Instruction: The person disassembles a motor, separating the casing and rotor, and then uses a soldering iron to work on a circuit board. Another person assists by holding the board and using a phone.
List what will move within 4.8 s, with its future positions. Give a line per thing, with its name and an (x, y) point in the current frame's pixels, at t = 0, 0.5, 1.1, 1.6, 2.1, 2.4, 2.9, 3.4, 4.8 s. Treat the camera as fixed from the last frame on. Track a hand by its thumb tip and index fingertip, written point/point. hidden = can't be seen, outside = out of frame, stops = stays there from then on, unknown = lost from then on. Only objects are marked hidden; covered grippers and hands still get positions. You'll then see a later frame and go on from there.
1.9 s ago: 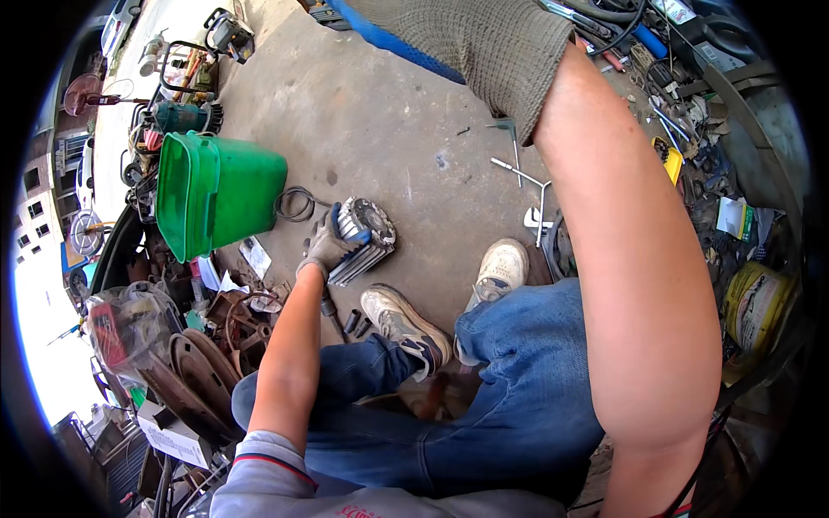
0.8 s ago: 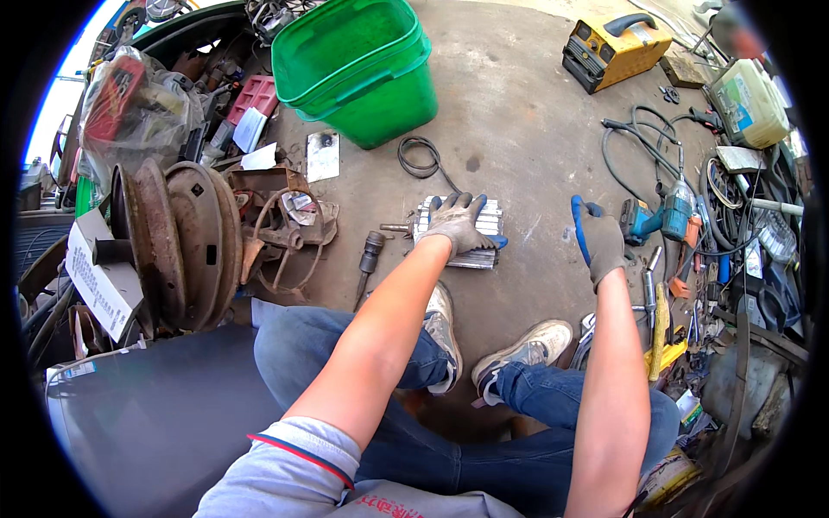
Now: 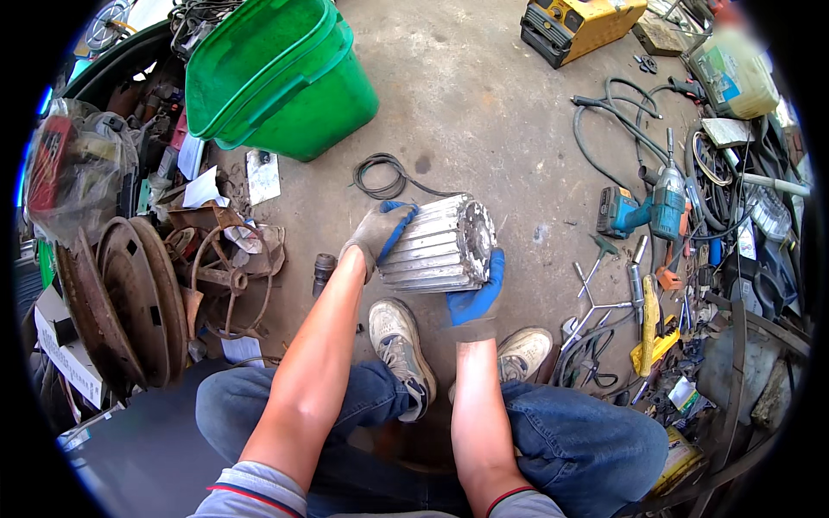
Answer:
ribbed silver electric motor with cable: (434, 245) (486, 256) (476, 274) (469, 286) (466, 291) (463, 283) (458, 292) (455, 293) (519, 299)
round motor end cover with chipped paint: (479, 241) (490, 260) (477, 279) (469, 292) (465, 299) (462, 287) (458, 297) (454, 299) (548, 320)
left hand: (417, 221)/(412, 211) (433, 225)/(456, 221) (420, 237)/(440, 229) (416, 244)/(436, 239) (415, 248)/(434, 243) (416, 249)/(436, 243) (413, 254)/(433, 248) (412, 256)/(432, 250) (462, 265)/(462, 246)
right hand: (497, 253)/(477, 232) (570, 251)/(533, 226) (524, 257)/(505, 241) (523, 261)/(506, 241) (525, 263)/(505, 243) (518, 257)/(502, 240) (520, 260)/(499, 243) (518, 255)/(500, 239) (589, 298)/(576, 277)

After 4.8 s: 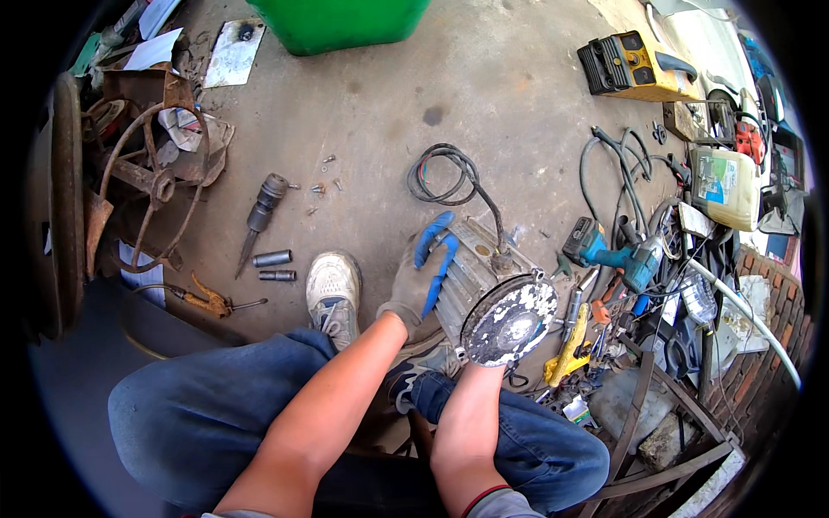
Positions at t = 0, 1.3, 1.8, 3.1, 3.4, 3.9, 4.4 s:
ribbed silver electric motor with cable: (486, 291) (469, 281) (483, 278) (459, 255) (451, 242) (459, 250) (432, 227)
round motor end cover with chipped paint: (510, 321) (479, 301) (500, 293) hidden hidden hidden (466, 246)
left hand: (448, 242)/(447, 219) (424, 219)/(438, 206) (432, 211)/(439, 213) (453, 225)/(424, 211) (392, 222)/(405, 196) (407, 233)/(406, 205) (375, 217)/(389, 186)
right hand: (541, 307)/(540, 286) (524, 287)/(500, 259) (588, 281)/(550, 236) (518, 247)/(500, 239) (516, 237)/(507, 235) (640, 228)/(644, 222) (553, 359)/(558, 351)

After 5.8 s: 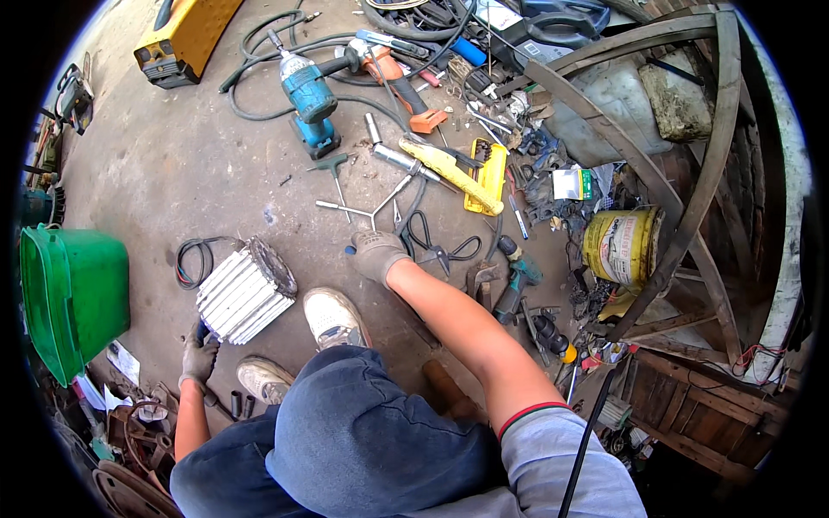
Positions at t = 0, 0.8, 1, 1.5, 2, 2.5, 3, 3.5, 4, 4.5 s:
ribbed silver electric motor with cable: (246, 291) (249, 291) (250, 292) (252, 290) (250, 290) (252, 288) (257, 285) (255, 281) (254, 283) (261, 279)
dark-handled pliers: hidden hidden hidden hidden hidden hidden (443, 244) (452, 231) (170, 347) (168, 359)
left hand: (213, 343)/(206, 314) (223, 342)/(207, 316) (225, 343)/(208, 315) (228, 340)/(212, 313) (231, 340)/(214, 307) (235, 337)/(214, 302) (236, 332)/(221, 300) (240, 327)/(221, 295) (240, 315)/(220, 292) (243, 313)/(223, 290)
right hand: (351, 250)/(358, 242) (388, 207)/(394, 215) (403, 245)/(414, 246) (414, 244)/(427, 242) (406, 237)/(418, 233) (426, 235)/(442, 235) (441, 223)/(449, 228) (444, 197)/(446, 198) (212, 297)/(198, 279) (190, 304)/(196, 294)

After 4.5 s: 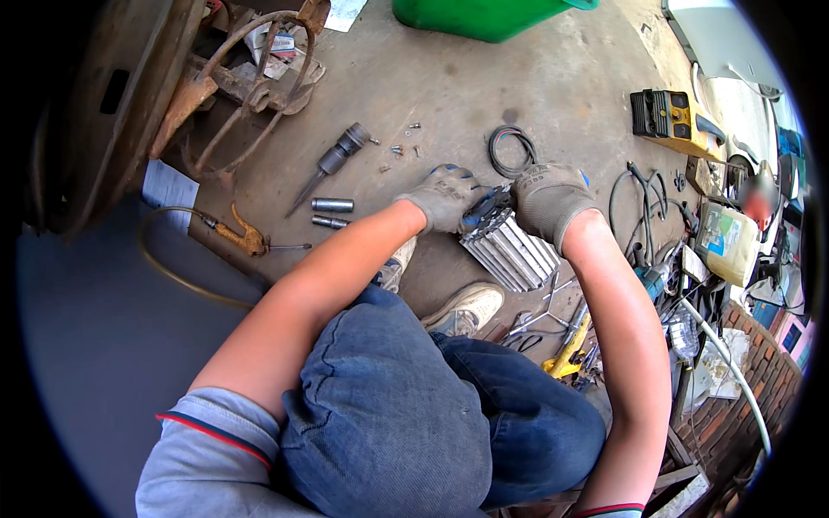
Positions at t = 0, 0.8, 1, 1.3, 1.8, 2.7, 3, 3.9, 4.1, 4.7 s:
dark-handled pliers: (505, 192) (501, 192) (500, 195) (504, 205) (497, 198) (500, 197) (505, 202) (586, 268) (557, 301) (544, 321)
small dark ring seal: hidden hidden hidden hidden hidden hidden hidden (376, 167) (364, 188) (366, 181)
left hand: (470, 221)/(486, 191) (469, 223)/(491, 191) (469, 224)/(493, 194) (471, 223)/(493, 194) (469, 221)/(493, 191) (473, 216)/(502, 185) (475, 211)/(492, 187) (373, 177)/(381, 151) (368, 188)/(379, 156) (511, 231)/(491, 174)
right hand: (528, 198)/(528, 198) (524, 211)/(521, 209) (522, 213)/(517, 212) (527, 220)/(509, 209) (515, 214)/(508, 211) (518, 216)/(511, 206) (520, 219)/(513, 205) (576, 281)/(579, 266) (551, 313)/(554, 303) (534, 268)/(527, 260)

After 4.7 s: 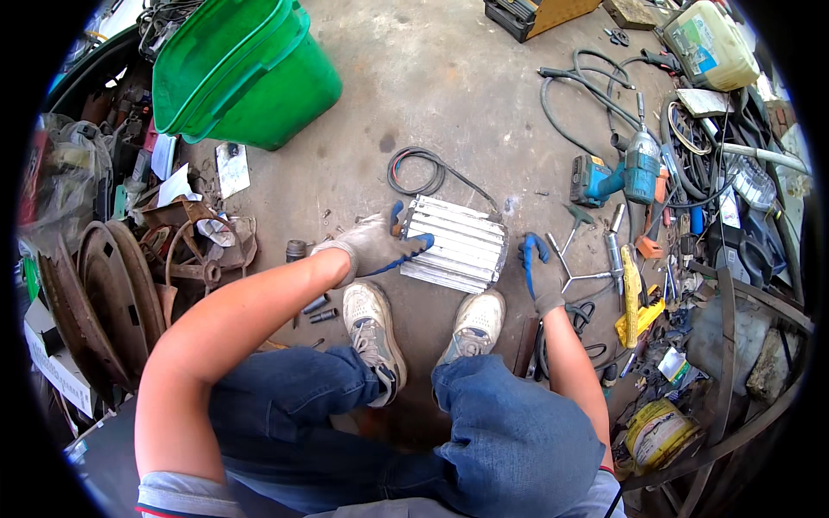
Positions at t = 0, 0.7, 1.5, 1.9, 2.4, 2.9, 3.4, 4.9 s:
ribbed silver electric motor with cable: (453, 243) (431, 246) (447, 279) (435, 286) (427, 278) (430, 280) (429, 269) (431, 276)
round motor end cover with chipped paint: hidden hidden (453, 284) (439, 296) (430, 280) (433, 284) (432, 268) (437, 258)
dark-handled pliers: (568, 288) (570, 316) stops
left hand: (424, 244)/(394, 206) (402, 238)/(390, 222) unknown
right hand: (532, 244)/(528, 240) (484, 217)/(481, 223) (469, 260)/(477, 232) (455, 267)/(459, 239) (455, 265)/(453, 246) (461, 267)/(457, 246) (461, 255)/(459, 229) (437, 227)/(472, 180)

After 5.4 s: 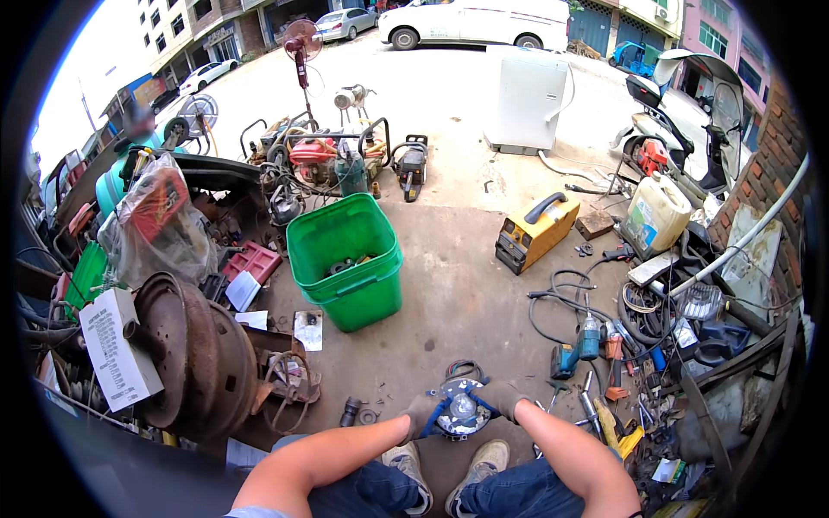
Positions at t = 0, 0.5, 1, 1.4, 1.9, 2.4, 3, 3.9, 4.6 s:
round motor end cover with chipped paint: (461, 408) (467, 357) (458, 346) (415, 352) (403, 358) (410, 355) stops
left hand: (449, 411)/(453, 402) (446, 339)/(456, 340) (440, 334)/(440, 330) (402, 359)/(405, 353) (394, 384)/(398, 373) (388, 354)/(379, 339) (415, 360)/(405, 341) (402, 370)/(401, 345) (449, 427)/(456, 404)
right hand: (466, 390)/(474, 389) (492, 354)/(484, 336) (488, 326)/(492, 321) (519, 349)/(528, 347) (509, 366)/(521, 344) (499, 354)/(500, 343) (464, 346)/(464, 347) (499, 368)/(493, 368) (486, 413)/(489, 398)

